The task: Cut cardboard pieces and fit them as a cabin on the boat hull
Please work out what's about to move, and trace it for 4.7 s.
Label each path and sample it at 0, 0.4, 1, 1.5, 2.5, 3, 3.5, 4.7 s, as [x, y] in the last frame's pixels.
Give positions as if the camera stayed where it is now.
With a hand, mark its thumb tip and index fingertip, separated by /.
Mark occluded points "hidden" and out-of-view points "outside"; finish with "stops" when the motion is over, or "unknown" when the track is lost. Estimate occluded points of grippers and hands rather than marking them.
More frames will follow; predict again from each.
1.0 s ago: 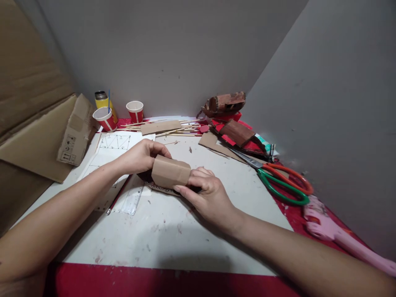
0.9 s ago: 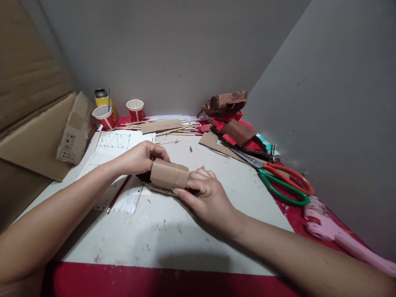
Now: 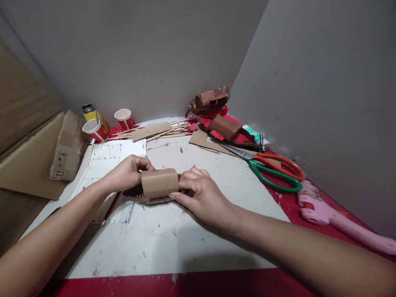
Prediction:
oval creased cardboard piece: [160, 182] [169, 186] [172, 189] [171, 190] [175, 190] [171, 190] [165, 189] [187, 185]
brown cardboard boat hull: [152, 197] [158, 204] [162, 206] [163, 206] [167, 202] [163, 205] [157, 207] [183, 201]
left hand: [150, 180]/[154, 180] [154, 188]/[159, 186] [150, 191]/[152, 191] [151, 190]/[145, 193] [152, 190]/[156, 193] [149, 193]/[149, 193] unknown
right hand: [170, 195]/[176, 199] [178, 194]/[183, 198] [182, 199]/[178, 200] [186, 199]/[179, 201] [188, 200]/[180, 202] [183, 199]/[178, 202] [178, 195]/[182, 196] [196, 185]/[190, 191]

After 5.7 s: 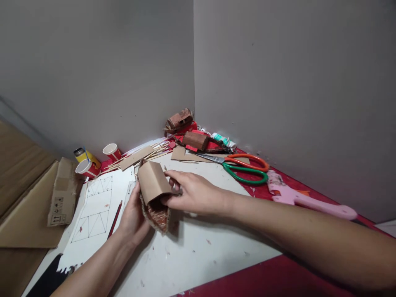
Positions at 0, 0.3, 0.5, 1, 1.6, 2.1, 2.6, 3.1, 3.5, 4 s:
oval creased cardboard piece: [153, 181] [157, 187] [164, 195] [167, 208] [167, 210] [159, 200] [150, 208] [138, 183] [140, 182] [151, 189]
brown cardboard boat hull: [156, 208] [156, 212] [162, 217] [163, 213] [167, 222] [157, 215] [153, 217] [140, 200] [142, 200] [146, 204]
left hand: [144, 180]/[157, 175] [146, 180]/[156, 176] [151, 185]/[161, 179] [148, 188]/[165, 184] [154, 189]/[164, 186] [152, 185]/[169, 195] [150, 191]/[164, 197] [140, 184]/[151, 182] [134, 181]/[146, 178] [134, 183]/[145, 177]
right hand: [165, 199]/[162, 182] [165, 184]/[160, 148] [160, 197]/[150, 171] [166, 191]/[160, 188] [162, 189]/[155, 187] [182, 175]/[162, 165] [175, 219]/[158, 172] [172, 176]/[168, 156] [166, 193]/[160, 167] [161, 205]/[155, 170]

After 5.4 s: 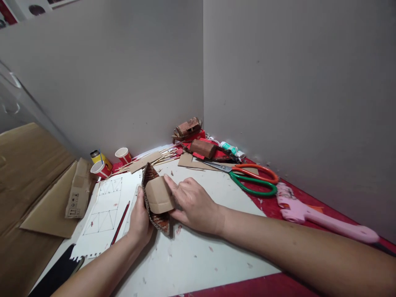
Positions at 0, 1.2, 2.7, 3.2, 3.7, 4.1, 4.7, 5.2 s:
oval creased cardboard piece: [160, 195] [156, 194] [178, 169] [173, 173] [167, 210] [155, 223] [167, 240] [154, 240]
brown cardboard boat hull: hidden [151, 207] [158, 208] [163, 222] [163, 216] stops
green and orange scissors: [236, 172] [236, 172] [236, 172] [236, 172] [236, 172] [236, 172] [235, 174] [247, 180]
right hand: [169, 207]/[163, 176] [166, 213]/[161, 179] [181, 177]/[176, 177] [177, 179]/[177, 180] [166, 207]/[168, 215] [175, 204]/[192, 213] [252, 181]/[247, 178] [242, 185]/[244, 184]

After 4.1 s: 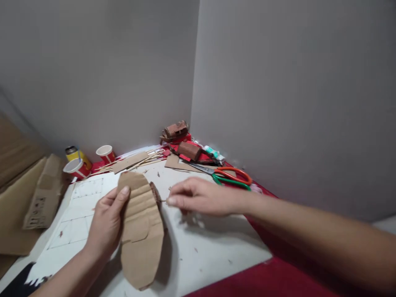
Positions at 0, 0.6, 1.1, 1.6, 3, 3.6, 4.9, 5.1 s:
oval creased cardboard piece: [140, 229] [154, 248] [141, 250] [145, 260] outside outside outside outside
green and orange scissors: [220, 173] [217, 176] [232, 182] [219, 232] outside outside outside outside
left hand: [133, 188]/[137, 184] [149, 205]/[158, 199] [145, 199]/[155, 202] [154, 213]/[165, 212] [239, 271]/[235, 291] [253, 259]/[245, 249] [254, 265]/[248, 264] [261, 277]/[251, 286]
right hand: [166, 207]/[182, 216] [231, 184]/[227, 181] [227, 187]/[227, 186] [223, 268]/[205, 222] outside outside outside outside

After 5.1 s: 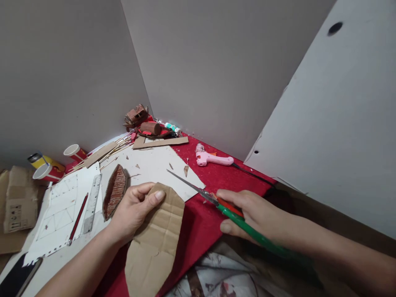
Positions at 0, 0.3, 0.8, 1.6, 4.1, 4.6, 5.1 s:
oval creased cardboard piece: [156, 239] [158, 250] [149, 177] [96, 179] [124, 193] [123, 193] [129, 191]
green and orange scissors: [220, 204] [221, 199] [205, 145] [194, 191] [209, 203] stops
left hand: [165, 192]/[168, 201] [177, 208]/[176, 222] [157, 187]/[153, 179] [129, 176]/[134, 172] [153, 191]/[154, 208] [156, 191]/[159, 199] [157, 192]/[160, 199]
right hand: [211, 225]/[225, 216] [209, 225]/[214, 213] [178, 160]/[188, 157] [185, 215]/[186, 198] [195, 222]/[218, 210] [202, 225]/[212, 207] [203, 222]/[217, 211]

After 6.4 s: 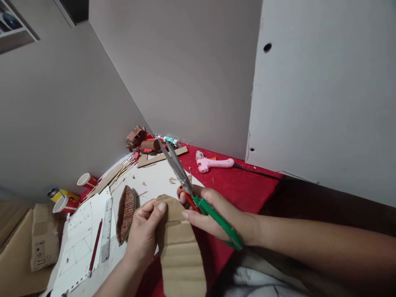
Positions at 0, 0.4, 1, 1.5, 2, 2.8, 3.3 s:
oval creased cardboard piece: [179, 247] [162, 244] [162, 243] [163, 248] [159, 229] [165, 264] [155, 210]
green and orange scissors: [194, 198] [201, 206] [201, 213] [205, 217] [205, 204] [190, 195] [195, 168]
left hand: [166, 205]/[171, 205] [144, 203]/[148, 200] [143, 204]/[147, 200] [145, 206]/[150, 201] [145, 210]/[147, 200] [167, 221]/[176, 209] [135, 189]/[151, 198]
right hand: [182, 215]/[183, 206] [191, 221]/[201, 214] [192, 232]/[208, 221] [197, 235]/[212, 227] [195, 222]/[215, 218] [175, 225]/[184, 210] [173, 188]/[184, 182]

